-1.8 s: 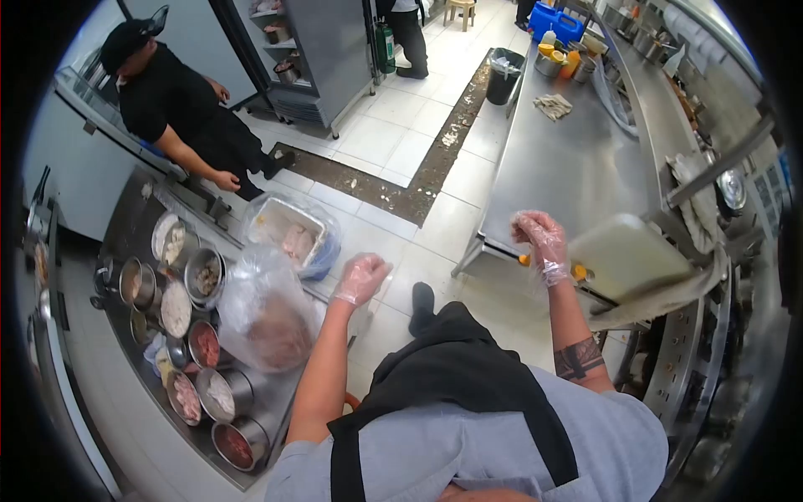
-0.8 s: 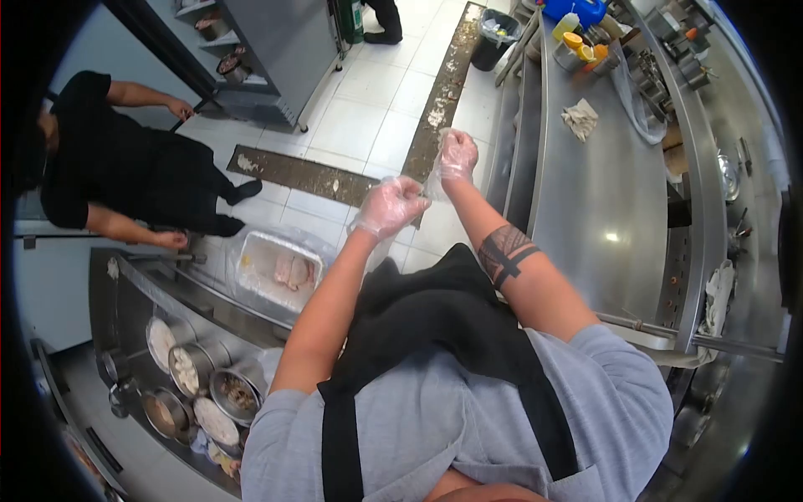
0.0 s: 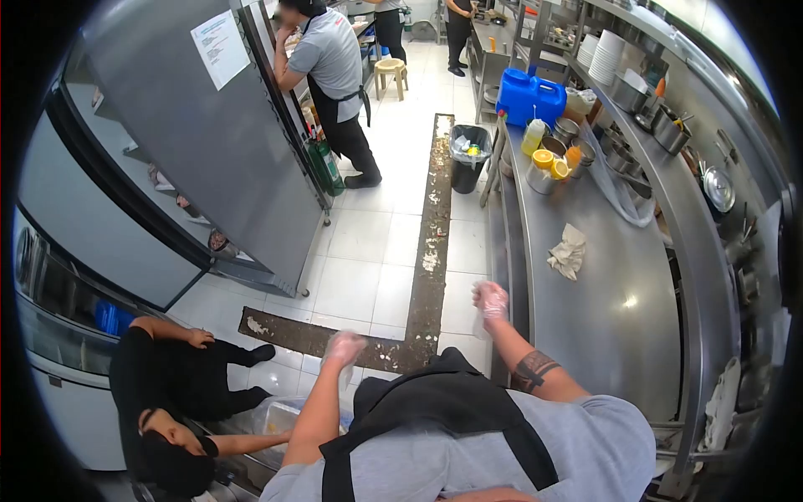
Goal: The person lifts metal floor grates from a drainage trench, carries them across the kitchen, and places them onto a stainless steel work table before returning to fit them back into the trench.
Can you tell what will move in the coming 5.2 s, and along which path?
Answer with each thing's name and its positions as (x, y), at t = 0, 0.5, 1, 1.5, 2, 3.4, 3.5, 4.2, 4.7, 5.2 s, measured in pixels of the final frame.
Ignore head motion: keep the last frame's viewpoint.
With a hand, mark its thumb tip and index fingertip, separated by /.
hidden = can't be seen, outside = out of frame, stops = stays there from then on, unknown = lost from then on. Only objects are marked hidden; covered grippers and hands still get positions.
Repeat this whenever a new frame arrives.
left hand: (363, 345)/(359, 345) (334, 390)/(332, 390) (329, 205)/(328, 207) (385, 122)/(384, 126) (405, 96)/(403, 100) (420, 69)/(421, 70) (425, 66)/(425, 67) (454, 61)/(452, 63) (459, 64)/(458, 66) (493, 63)/(491, 65)
right hand: (479, 284)/(478, 285) (484, 254)/(483, 256) (489, 242)/(491, 245) (475, 180)/(479, 187) (466, 127)/(468, 130) (475, 98)/(477, 101) (467, 110)/(468, 113) (493, 93)/(493, 95) (539, 74)/(538, 76) (566, 119)/(566, 119)

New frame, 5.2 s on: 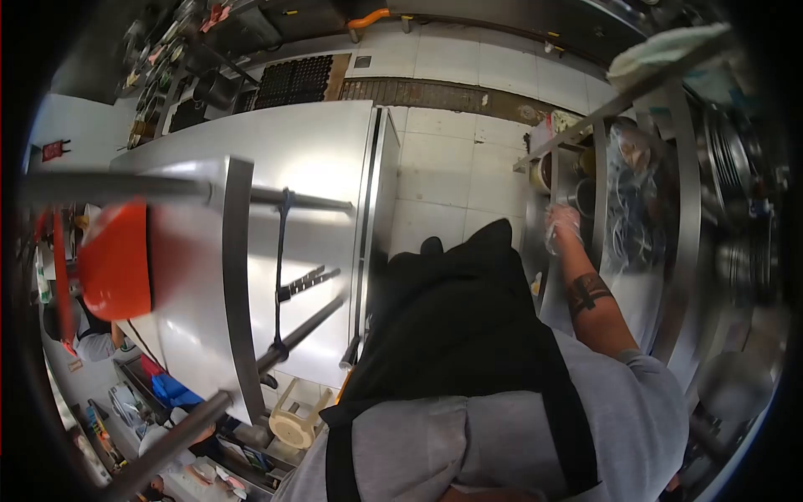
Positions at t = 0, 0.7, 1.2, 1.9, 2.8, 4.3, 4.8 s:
rusty metal floor grate: (414, 93) (414, 93) (414, 93) (383, 96) (378, 78) (486, 46) (455, 35)
left hand: (362, 351)/(360, 350) (438, 323)/(436, 324) (445, 208)/(446, 211) (448, 145)/(452, 148) (474, 169)/(477, 175) (488, 223)/(484, 223) (524, 213)/(520, 214)
right hand: (551, 205)/(551, 206) (486, 57)/(488, 62) (462, 38)/(468, 40) (396, 96)/(394, 95) (405, 70)/(407, 70) (491, 29)/(497, 29) (459, 18)/(455, 16)

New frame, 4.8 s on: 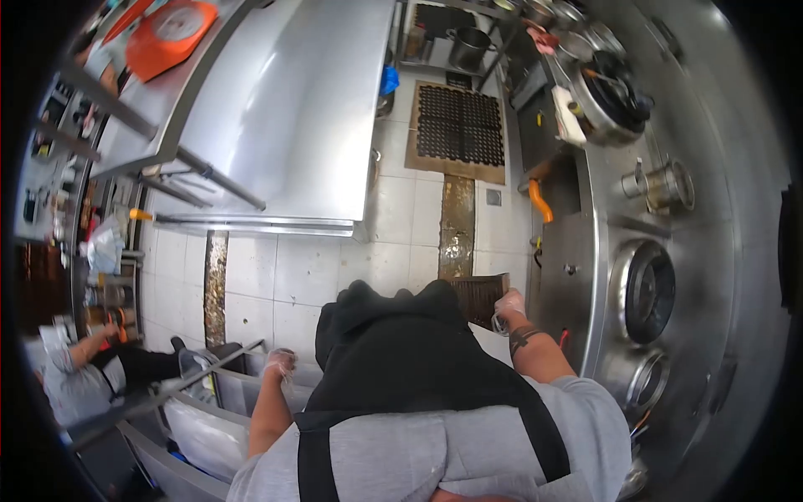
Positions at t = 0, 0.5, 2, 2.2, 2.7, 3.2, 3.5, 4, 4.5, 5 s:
rusty metal floor grate: (481, 299) (413, 267) (152, 313) (141, 324) (131, 358) (133, 407) (148, 439) (169, 480) (184, 497) outside
left hand: (295, 362)/(295, 359) (286, 358)/(289, 358) (162, 353)/(166, 353) (154, 351)/(157, 350) (151, 367)/(156, 368) (170, 401)/(173, 400) (184, 419)/(186, 417) (195, 441)/(200, 440) (214, 479)/(217, 473) outside
right hand: (503, 303)/(507, 298) (442, 274)/(440, 268) (146, 306)/(148, 305) (135, 317)/(136, 316) (124, 351)/(126, 350) (135, 405)/(136, 405) (146, 437)/(147, 436) (167, 476)/(168, 474) (181, 498)/(182, 497) outside

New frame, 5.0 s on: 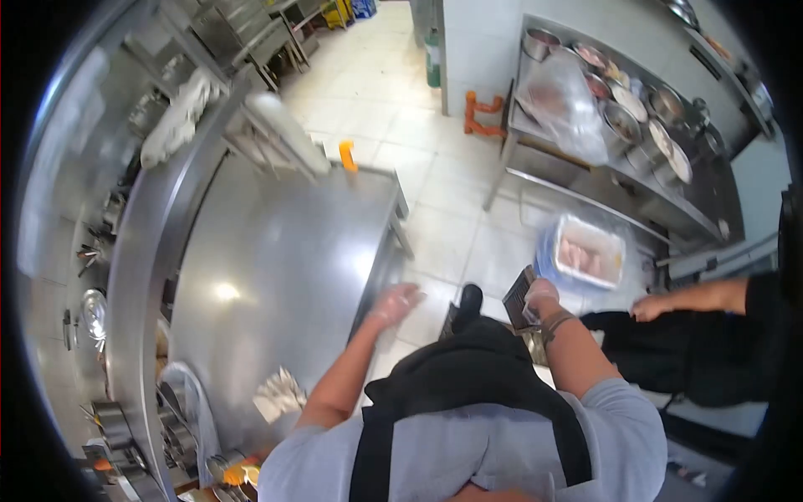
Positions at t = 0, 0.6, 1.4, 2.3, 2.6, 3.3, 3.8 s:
rusty metal floor grate: (519, 299) (421, 81) (415, 46) outside (421, 13) (479, 42) (496, 53)
left hand: (423, 297)/(415, 289) (427, 96)/(424, 102) (368, 84)/(367, 93) (410, 46)/(421, 57) (433, 64)/(432, 73) (504, 75)/(502, 77) (498, 74)/(497, 76)
right hand: (532, 297)/(535, 294) (452, 113)/(454, 115) (442, 79)/(445, 80) (427, 37)/(430, 39) (402, 59)/(408, 63) (432, 97)/(436, 99) (457, 79)/(459, 83)

